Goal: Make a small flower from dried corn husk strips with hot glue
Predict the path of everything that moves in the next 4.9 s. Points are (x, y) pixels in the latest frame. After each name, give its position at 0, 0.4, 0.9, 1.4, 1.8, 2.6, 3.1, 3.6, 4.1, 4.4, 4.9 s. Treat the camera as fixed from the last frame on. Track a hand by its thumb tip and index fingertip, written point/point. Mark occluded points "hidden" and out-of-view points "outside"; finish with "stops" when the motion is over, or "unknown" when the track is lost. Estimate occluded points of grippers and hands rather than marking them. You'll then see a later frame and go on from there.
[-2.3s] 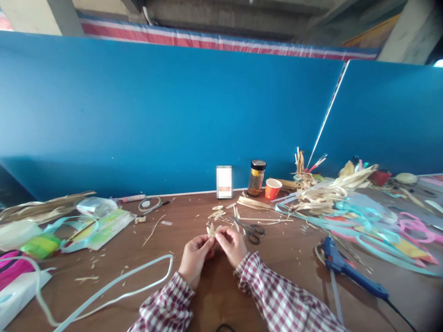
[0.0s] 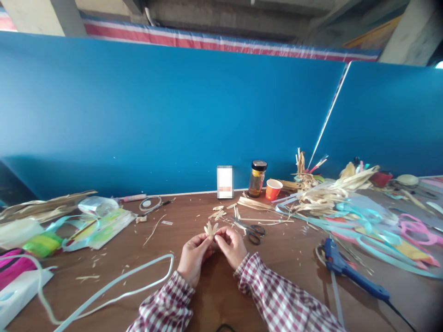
right hand: (216, 236)/(215, 237) (214, 239)/(213, 240) (214, 240)/(214, 240) (214, 239)/(214, 239) (218, 234)/(216, 236) (214, 238)/(209, 234) (213, 240)/(207, 235) (212, 240)/(206, 235) (214, 238)/(210, 234) stops

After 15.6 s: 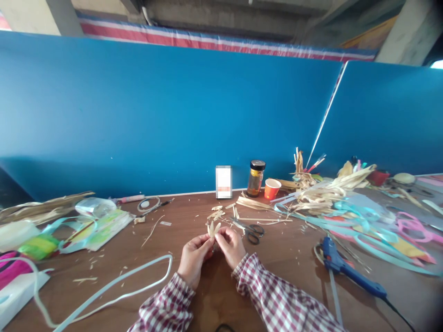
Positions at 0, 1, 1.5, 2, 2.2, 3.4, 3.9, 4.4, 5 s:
small bunch of corn husk petals: (213, 230) (203, 229) (205, 229) (210, 230) (211, 231) (206, 230) (206, 226) (217, 232) (225, 232)
left hand: (215, 238)/(215, 236) (209, 235)/(207, 236) (211, 235)/(210, 236) (214, 238)/(214, 240) (214, 238)/(214, 238) (212, 235)/(209, 235) (210, 236)/(210, 231) (217, 240)/(218, 236) (222, 247)/(223, 244)
right hand: (216, 234)/(215, 238) (212, 239)/(206, 233) (213, 235)/(210, 233) (214, 235)/(213, 236) (214, 234)/(214, 236) (217, 231)/(217, 235) (226, 244)/(229, 251) (222, 230)/(219, 233) (228, 226)/(226, 229)

